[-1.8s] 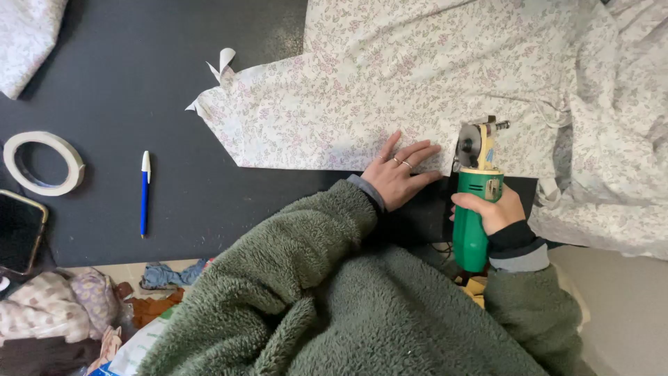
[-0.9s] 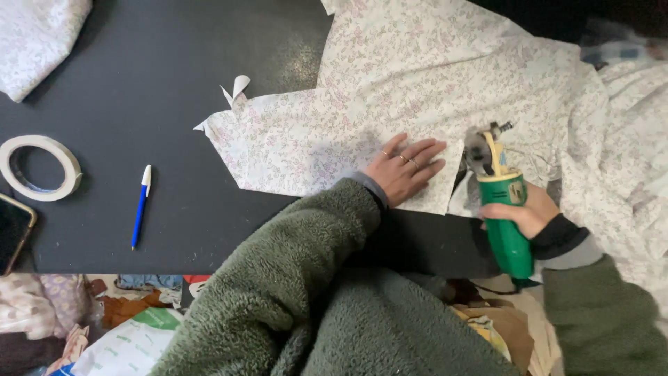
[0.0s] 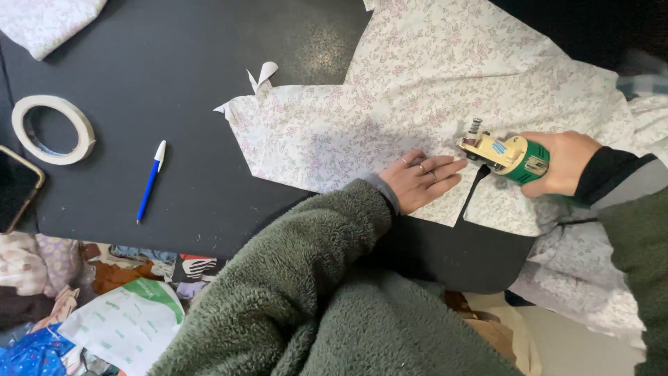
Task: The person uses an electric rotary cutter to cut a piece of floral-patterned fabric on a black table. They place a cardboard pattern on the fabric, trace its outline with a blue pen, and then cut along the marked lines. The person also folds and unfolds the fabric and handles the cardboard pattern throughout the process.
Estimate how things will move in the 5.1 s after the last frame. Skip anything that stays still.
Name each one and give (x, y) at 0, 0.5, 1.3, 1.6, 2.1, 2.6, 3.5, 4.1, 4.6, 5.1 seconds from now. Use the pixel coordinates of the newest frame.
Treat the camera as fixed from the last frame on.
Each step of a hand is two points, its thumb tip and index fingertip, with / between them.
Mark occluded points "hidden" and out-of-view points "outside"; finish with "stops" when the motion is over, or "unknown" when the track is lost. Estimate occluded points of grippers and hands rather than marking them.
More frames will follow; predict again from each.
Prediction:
green electric rotary cutter: (524, 162) (483, 137) (415, 112) (378, 106) (500, 188) (454, 277) (330, 250) (344, 229) (323, 241) (303, 220)
left hand: (430, 188)/(456, 175) (427, 181)/(450, 169) (419, 176)/(441, 165) (414, 180)/(433, 168) (334, 166)/(335, 126) (304, 180)/(293, 141) (295, 190)/(303, 189) (298, 190)/(300, 187) (284, 169)/(290, 164) (272, 175)/(281, 169)
right hand: (523, 195)/(513, 143) (482, 172)/(473, 128) (424, 146)/(417, 109) (387, 142)/(372, 94) (491, 220)/(501, 177) (438, 290)/(437, 273) (311, 252)/(322, 243) (326, 236)/(337, 224) (302, 241)/(317, 231) (285, 212)/(299, 209)

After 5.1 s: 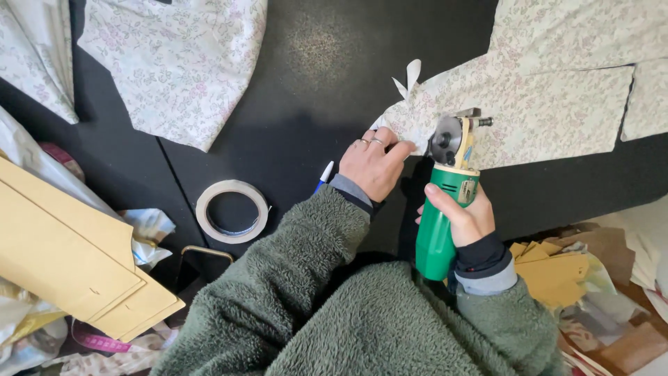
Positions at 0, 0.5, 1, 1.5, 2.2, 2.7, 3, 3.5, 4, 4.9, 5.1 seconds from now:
green electric rotary cutter: (451, 191) (470, 164) outside outside outside outside outside outside outside outside outside
jagged floral fabric scrap: hidden (414, 112) (453, 122) (446, 90) stops
left hand: (398, 158)/(411, 147) (400, 158)/(408, 150) (390, 132)/(395, 132) (537, 179)/(559, 143) (520, 134)/(520, 125) (503, 109)/(515, 79) (504, 107)/(512, 80) (506, 104)/(514, 77) (491, 91)/(488, 63) (488, 87)/(484, 57) (489, 87)/(484, 57)
right hand: (432, 189)/(436, 183) (449, 151)/(449, 151) (479, 106)/(474, 98) (636, 119)/(643, 95) (644, 17)/outside outside outside (600, 10)/outside (591, 31)/outside (527, 42)/(514, 6) (521, 46)/outside

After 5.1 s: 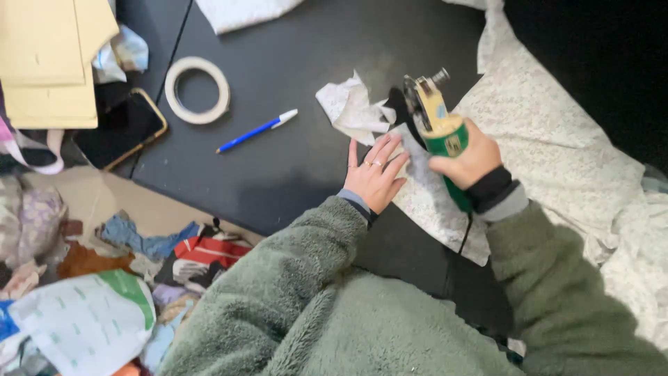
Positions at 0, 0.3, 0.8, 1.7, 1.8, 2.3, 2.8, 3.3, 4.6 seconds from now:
green electric rotary cutter: (444, 141) (579, 290) (555, 298) (529, 307) (529, 307) (529, 307) (529, 307) (529, 307) (506, 296)
floral fabric garment panel: (431, 201) (431, 201) (423, 196) (416, 198) (419, 203) (423, 200) (421, 167) (412, 121) (412, 121)
jagged floral fabric scrap: (353, 108) (376, 100) (370, 87) stops
left hand: (402, 180)/(408, 153) (394, 138)/(398, 120) (358, 178)/(350, 161) (344, 171)/(338, 166) (362, 220)/(364, 211) (353, 186)/(350, 175) (336, 192)/(335, 181) (334, 174)/(329, 162) (311, 205)/(316, 203)
right hand: (430, 159)/(446, 127) (511, 269)/(548, 261) (492, 273)/(535, 289) (477, 237)/(496, 224) (458, 231)/(485, 215) (492, 205)/(499, 206) (473, 239)/(479, 232) (472, 200)/(475, 193) (495, 277)/(533, 280)

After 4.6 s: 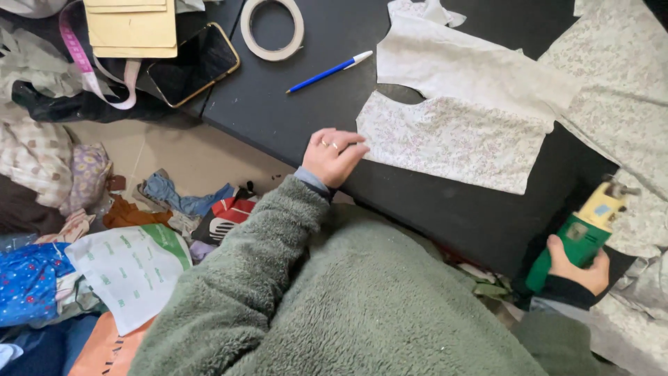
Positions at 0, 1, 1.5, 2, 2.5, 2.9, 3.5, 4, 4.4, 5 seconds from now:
green electric rotary cutter: (582, 235) (336, 237) (342, 219) (355, 198) (359, 178) (345, 164) (540, 149) (567, 210) (583, 207) hidden
floral fabric garment panel: (475, 68) (475, 68) (475, 68) (475, 68) (475, 68) (475, 68) (475, 68) (475, 68) (456, 44) (467, 62)
tiny floral fabric snippet: hidden hidden hidden hidden hidden (375, 148) (165, 146) hidden hidden hidden
left hand: (358, 148)/(364, 145) (362, 187)/(377, 170) (362, 179)/(375, 166) (363, 173)/(374, 162) (360, 175)/(370, 162) (360, 175)/(369, 165) (163, 153)/(160, 147) (185, 104)/(178, 95) (385, 20)/outside (403, 6)/(391, 0)
right hand: (551, 238)/(596, 241) (404, 236)/(416, 213) (410, 221)/(417, 197) (420, 205)/(424, 179) (424, 185)/(427, 150) (416, 172)/(419, 134) (551, 181)/(548, 153) (553, 208)/(616, 211) (547, 203)/(617, 208) (548, 78)/(565, 65)

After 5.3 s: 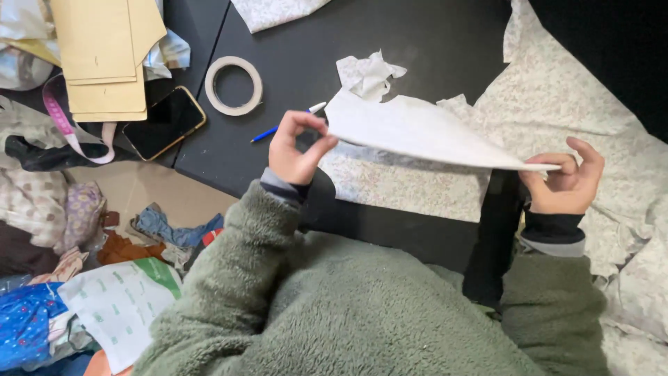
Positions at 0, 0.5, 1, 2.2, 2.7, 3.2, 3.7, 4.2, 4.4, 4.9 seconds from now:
blue pen with white cap: (273, 129) (273, 129) (273, 129) (273, 129) (276, 148) (388, 164) (400, 197) (399, 177) (403, 181) (335, 208)
roll of masking tape: (234, 86) (234, 86) (234, 86) (234, 86) (233, 105) (311, 163) (332, 187) (330, 184) (332, 181) (325, 155)
floral fabric garment panel: (423, 136) (397, 173) (382, 180) (403, 151) stops
left hand: (330, 136)/(317, 125) (312, 187)/(313, 187) (307, 166)/(295, 149) (319, 191)/(315, 184) (269, 133)/(250, 118) (321, 162)/(326, 164) (343, 186)/(342, 186) (349, 193)/(345, 187) (349, 188)/(345, 182) (343, 168)/(336, 159)
right hand: (522, 160)/(547, 139) (489, 203)/(482, 198) (449, 197)/(447, 187) (432, 175)/(463, 142) (318, 144)/(317, 134) (409, 160)/(415, 141) (376, 163)/(394, 176) (370, 158)/(381, 179) (382, 158)/(391, 174) (357, 161)/(364, 153)

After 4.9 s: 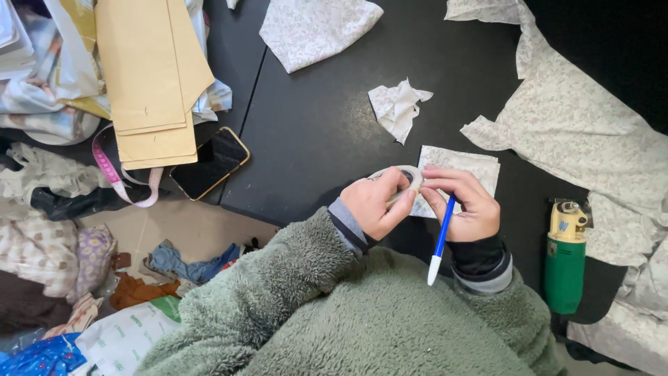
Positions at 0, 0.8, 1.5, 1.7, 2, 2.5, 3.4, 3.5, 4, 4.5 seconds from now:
blue pen with white cap: (443, 236) (451, 223) (488, 200) (510, 210) (485, 219) (471, 207) (559, 220) (557, 219) (559, 211) (530, 207)
roll of masking tape: (399, 186) (401, 186) (311, 130) (307, 126) stops
floral fabric garment panel: (459, 167) (459, 167) (459, 167) (459, 167) (468, 187) (470, 188) (475, 184) (475, 184) (424, 127) outside
left hand: (413, 197)/(403, 188) (413, 187)/(407, 182) (339, 156)/(351, 139) (420, 209)/(422, 202) (447, 222)/(449, 208) (438, 182)/(435, 181) (426, 181)/(427, 167) (427, 186)/(414, 171) (413, 115)/(412, 107) outside
right hand: (424, 189)/(431, 181) (425, 187)/(426, 184) (484, 203)/(484, 197) (497, 205)/(498, 205) (478, 221)/(476, 213) (462, 204)/(473, 202) (540, 194)/(528, 199) (538, 191)/(525, 197) (538, 181)/(525, 189) (512, 184)/(504, 191)

